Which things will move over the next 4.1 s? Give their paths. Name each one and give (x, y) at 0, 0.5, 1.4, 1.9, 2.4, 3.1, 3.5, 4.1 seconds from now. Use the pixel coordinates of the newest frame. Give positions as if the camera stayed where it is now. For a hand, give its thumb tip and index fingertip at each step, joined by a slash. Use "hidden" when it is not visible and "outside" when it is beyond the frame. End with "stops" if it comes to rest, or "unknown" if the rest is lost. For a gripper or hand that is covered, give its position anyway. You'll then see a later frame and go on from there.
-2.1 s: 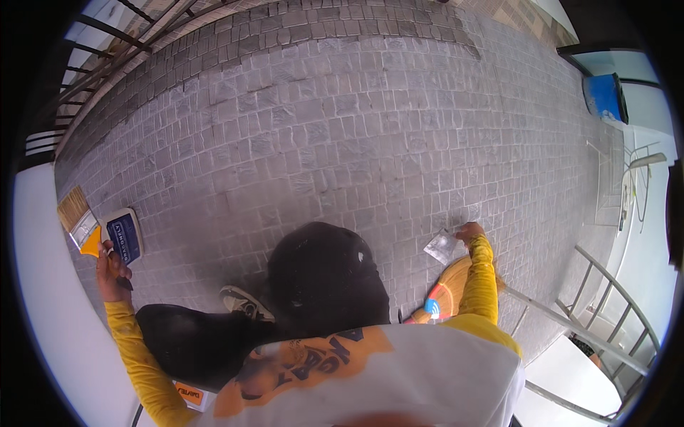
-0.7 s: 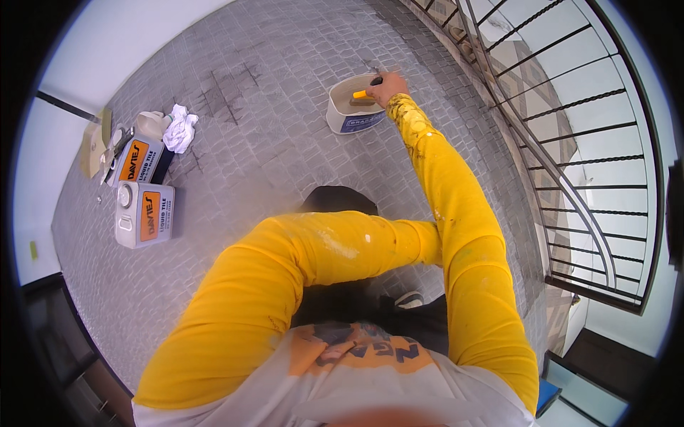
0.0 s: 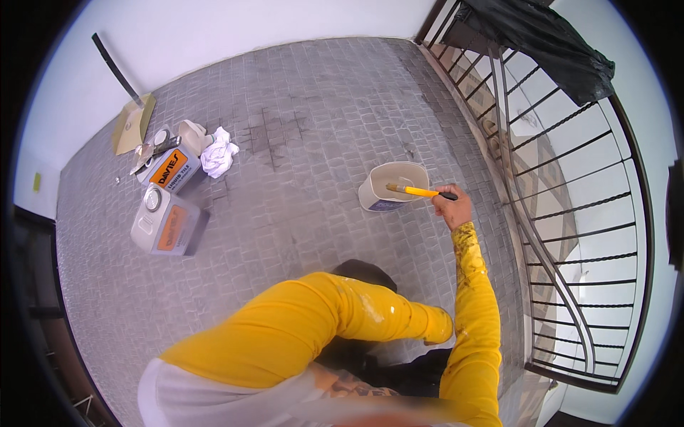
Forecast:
yellow-handled paintbrush: (415, 191) (418, 206) (505, 354) (495, 390) (496, 353) (498, 376) (501, 394) (499, 394)
left hand: (421, 341)/(428, 337) (400, 354)/(405, 345) (442, 340)/(451, 325) (417, 354)/(433, 323) (421, 361)/(435, 324) (420, 360)/(433, 324) unknown
right hand: (434, 197)/(436, 192) (446, 222)/(438, 224) (501, 369)/(504, 365) (491, 394)/(494, 394) (492, 365)/(494, 361) (494, 384)/(496, 383) (497, 400)/(499, 400) (499, 401)/(500, 401)

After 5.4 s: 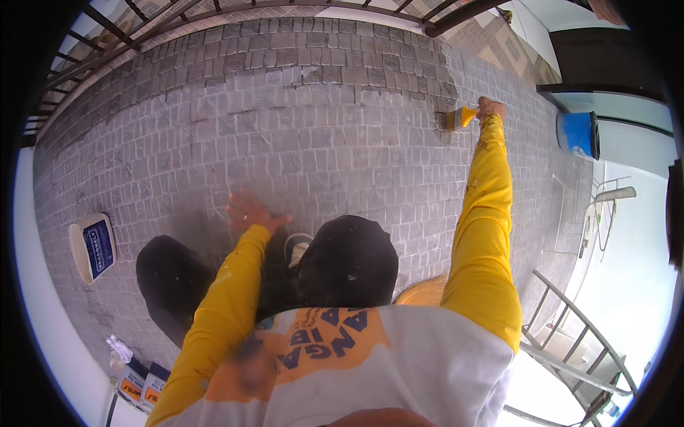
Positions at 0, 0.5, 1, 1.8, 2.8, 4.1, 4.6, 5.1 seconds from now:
yellow-handled paintbrush: (463, 117) (447, 86) (418, 82) (415, 94) (322, 105) (324, 107) (341, 95) (369, 82)
right hand: (479, 101)/(482, 103) (457, 82)/(459, 84) (431, 75)/(437, 75) (425, 82)/(431, 82) (333, 97)/(338, 90) (335, 97)/(339, 93) (352, 89)/(358, 85) (382, 72)/(384, 73)

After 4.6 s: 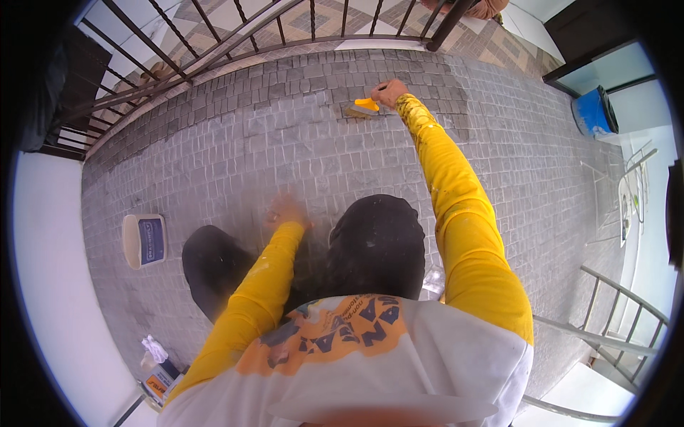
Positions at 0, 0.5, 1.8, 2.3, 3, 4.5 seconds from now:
yellow-handled paintbrush: (364, 106) (386, 94) (396, 111) (439, 140) (386, 128) (443, 118)
left hand: (315, 224)/(285, 193) (312, 229)/(283, 196) (313, 227)/(282, 197) (309, 188)/(276, 166) unknown
right hand: (372, 98)/(377, 97) (393, 82)/(396, 84) (396, 112)/(402, 108) (431, 153)/(438, 148) (392, 134)/(395, 127) (441, 123)/(448, 123)

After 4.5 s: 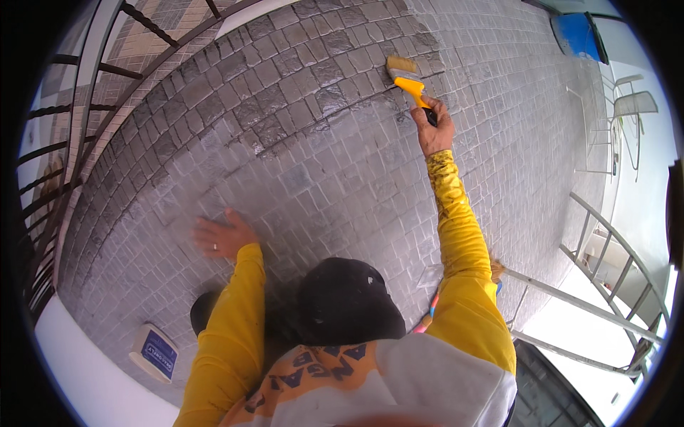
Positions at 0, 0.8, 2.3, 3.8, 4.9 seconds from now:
yellow-handled paintbrush: (408, 83) (346, 83) (223, 185) stops
left hand: (228, 208)/(197, 220) (229, 205)/(198, 215) (240, 262)/(232, 230) (184, 182)/(174, 170) (185, 184)/(175, 172)
right hand: (412, 107)/(422, 100) (358, 110)/(363, 99) (412, 271)/(433, 270) (331, 110)/(344, 114) (337, 104)/(350, 102)

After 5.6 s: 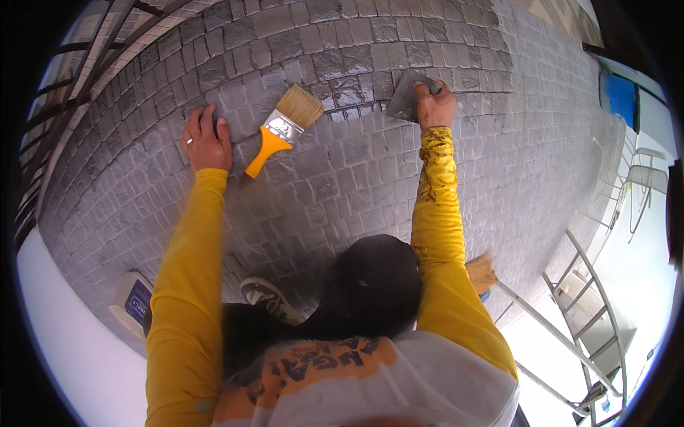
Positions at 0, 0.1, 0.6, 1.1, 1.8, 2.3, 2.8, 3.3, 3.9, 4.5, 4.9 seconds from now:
flat metal scraper blade: (410, 96) (418, 88) (420, 68) (430, 86) (430, 73) (429, 56) (423, 79) (427, 77) (418, 71) (383, 43) (358, 44)
right hand: (418, 82)/(425, 80) (420, 82)/(425, 74) (436, 66)/(421, 61) (431, 73)/(430, 66) (426, 59)/(431, 54) (429, 64)/(422, 57) (413, 63)/(421, 58) (420, 59)/(425, 54) (405, 60)/(410, 53) (370, 29)/(380, 25) (345, 22)/(353, 19)

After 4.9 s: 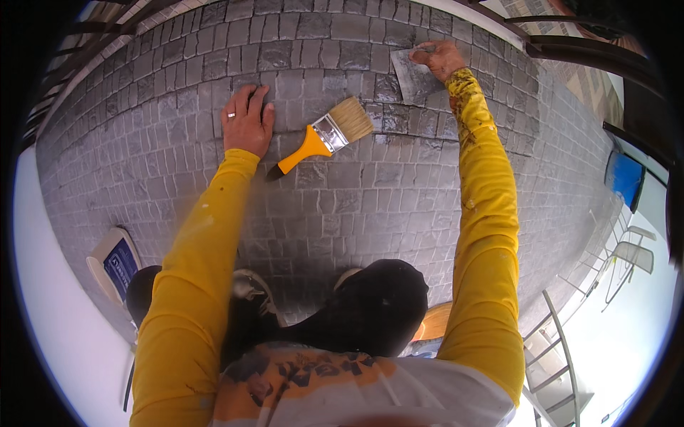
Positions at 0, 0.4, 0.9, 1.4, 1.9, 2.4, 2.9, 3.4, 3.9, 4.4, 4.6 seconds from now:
flat metal scraper blade: (415, 76) (426, 74) (421, 75) (427, 67) (423, 62) (440, 65) (406, 88) (391, 114) (391, 115) (396, 116) (388, 104)
right hand: (411, 52)/(417, 51) (418, 53)/(422, 50) (420, 53)/(425, 48) (415, 55)/(421, 52) (412, 47)/(418, 42) (436, 78)/(431, 66) (416, 95)/(406, 84) (400, 115)/(402, 106) (404, 122)/(402, 113) (408, 116)/(402, 106) (400, 105)/(396, 92)

